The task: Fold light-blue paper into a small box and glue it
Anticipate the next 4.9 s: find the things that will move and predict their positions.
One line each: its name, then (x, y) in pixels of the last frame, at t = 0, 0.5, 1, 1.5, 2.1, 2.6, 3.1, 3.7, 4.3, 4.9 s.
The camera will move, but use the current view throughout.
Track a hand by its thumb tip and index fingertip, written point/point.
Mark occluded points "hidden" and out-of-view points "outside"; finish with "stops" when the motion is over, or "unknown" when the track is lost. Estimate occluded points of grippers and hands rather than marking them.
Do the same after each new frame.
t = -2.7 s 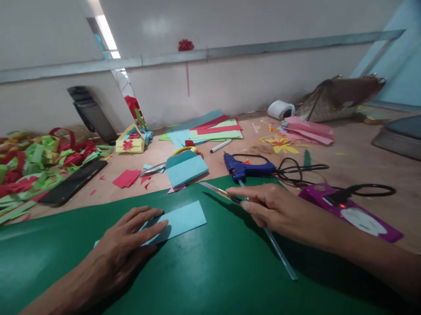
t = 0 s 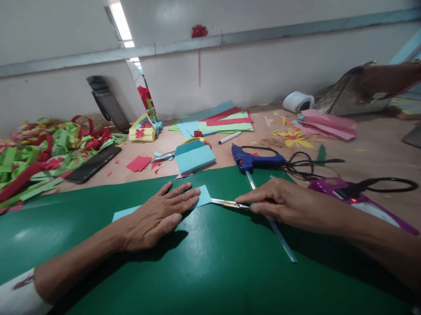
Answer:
light-blue paper strip: (200, 197) (199, 199) (196, 200) (199, 199) (202, 198) (148, 224) (181, 211) stops
black and gold craft knife: (245, 207) (242, 210) (235, 212) (226, 214) (223, 214) (232, 196) (231, 198) (229, 203) (221, 206) (207, 216)
translucent glue stick: (272, 224) (272, 224) (272, 224) (256, 236) (246, 232) (247, 219) stops
right hand: (249, 208)/(233, 206) (247, 209)/(234, 210) (242, 213)/(225, 208) (234, 215)/(217, 217) (228, 217)/(224, 227) (238, 199)/(228, 197) (236, 196)/(235, 203) (241, 202)/(231, 206) (233, 206)/(226, 211) (219, 213)/(208, 216)

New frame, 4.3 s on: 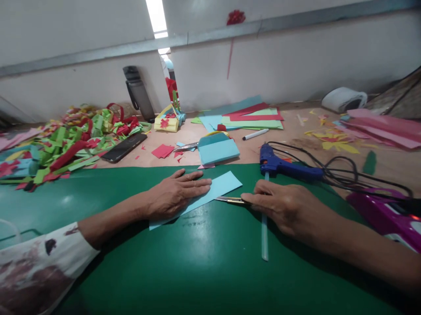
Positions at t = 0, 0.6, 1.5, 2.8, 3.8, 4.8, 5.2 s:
light-blue paper strip: (200, 200) (201, 200) (200, 200) (202, 201) hidden (220, 203) (220, 206)
light-blue paper strip: hidden hidden hidden hidden (207, 176) (196, 173) (196, 173)
black and gold craft knife: (245, 202) (230, 208) (206, 219) (258, 165) (244, 166) (249, 169) (249, 169)
left hand: (193, 200)/(212, 190) (194, 199)/(213, 190) (190, 200)/(212, 190) (201, 191)/(214, 185) (197, 181)/(198, 183) (204, 215)/(207, 219) (206, 217)/(209, 223)
right hand: (259, 204)/(248, 208) (243, 208)/(230, 210) (213, 221)/(208, 226) (265, 171)/(257, 160) (261, 172)/(245, 164) (272, 201)/(266, 201) (245, 208)/(247, 223)

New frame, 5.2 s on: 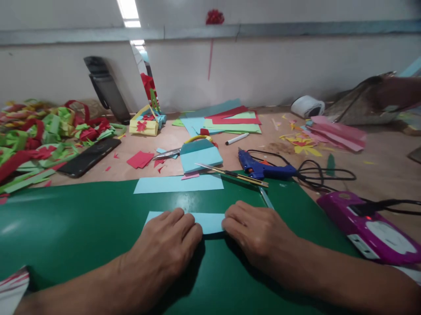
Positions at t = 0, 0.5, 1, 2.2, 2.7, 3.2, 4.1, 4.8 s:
left hand: (191, 238)/(195, 243) (177, 235)/(177, 252) (177, 236)/(175, 252) (187, 223)/(181, 237) (184, 221)/(179, 236) (181, 222)/(177, 235) (180, 221)/(176, 240) (179, 223)/(174, 237)
right hand: (231, 224)/(234, 239) (237, 222)/(233, 233) (231, 220)/(242, 234) (241, 212)/(245, 223) (242, 213)/(247, 222) (243, 212)/(247, 223) (240, 215)/(247, 228) (240, 213)/(245, 225)

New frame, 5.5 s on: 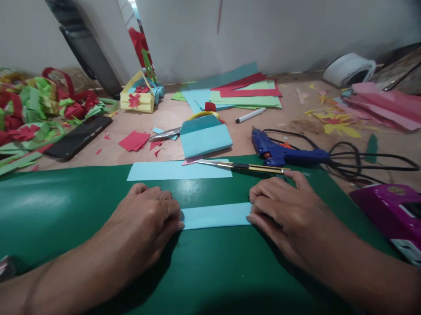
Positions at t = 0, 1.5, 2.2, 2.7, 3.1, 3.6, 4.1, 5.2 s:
light-blue paper strip: (212, 216) (210, 218) (214, 215) (198, 224) (196, 224) (195, 223) (194, 224) (203, 222)
left hand: (180, 216)/(173, 229) (180, 228)/(209, 229) (203, 229)/(223, 232) (171, 226)/(158, 248) (166, 226)/(157, 243) (163, 225)/(157, 239) (162, 227)/(155, 240) (171, 239)/(219, 238)
right hand: (252, 207)/(256, 219) (294, 237)/(269, 224) (237, 226)/(239, 236) (233, 224)/(237, 234) (232, 222)/(235, 233) (230, 222)/(236, 232) (231, 222)/(235, 233) (240, 222)/(241, 237)

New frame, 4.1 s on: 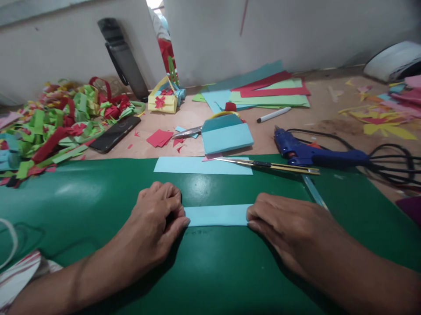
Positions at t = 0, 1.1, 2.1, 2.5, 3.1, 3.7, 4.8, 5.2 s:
light-blue paper strip: (216, 215) (225, 214) (218, 218) (246, 215) (245, 215) (236, 212) stops
left hand: (186, 214)/(179, 226) (197, 223)/(242, 228) (174, 236)/(200, 227) (240, 247)/(238, 231) (234, 224)/(234, 227) (212, 211)/(211, 227) (217, 205)/(203, 220) (209, 208)/(205, 227)
right hand: (252, 218)/(257, 230) (262, 220)/(262, 234) (267, 224)/(265, 239) (288, 232)/(281, 236) (288, 229)/(274, 228) (284, 214)/(285, 229) (278, 204)/(285, 222) (276, 210)/(281, 221)

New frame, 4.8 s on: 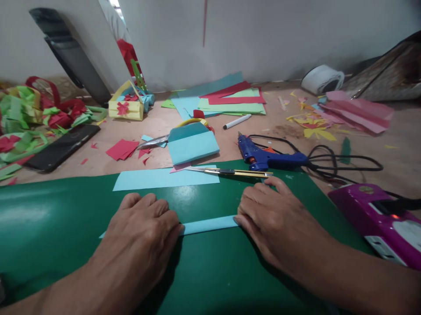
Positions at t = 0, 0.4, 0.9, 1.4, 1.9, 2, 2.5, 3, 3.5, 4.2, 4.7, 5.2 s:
left hand: (181, 221)/(169, 240) (174, 226)/(169, 248) (175, 224)/(167, 241) (171, 223)/(167, 236) (172, 222)/(166, 236) (171, 222)/(165, 236) (175, 219)/(166, 232) (174, 219)/(166, 231) (166, 230)/(198, 226) (163, 231)/(199, 230) (166, 231)/(199, 227) (162, 231)/(188, 226)
right hand: (240, 209)/(247, 226) (239, 216)/(243, 226) (236, 212)/(246, 229) (239, 211)/(242, 226) (240, 216)/(245, 229) (241, 217)/(244, 227) (237, 217)/(246, 229) (235, 215)/(243, 225) (228, 235)/(200, 222) (272, 236)/(246, 223) (230, 237)/(213, 225) (278, 230)/(263, 230)

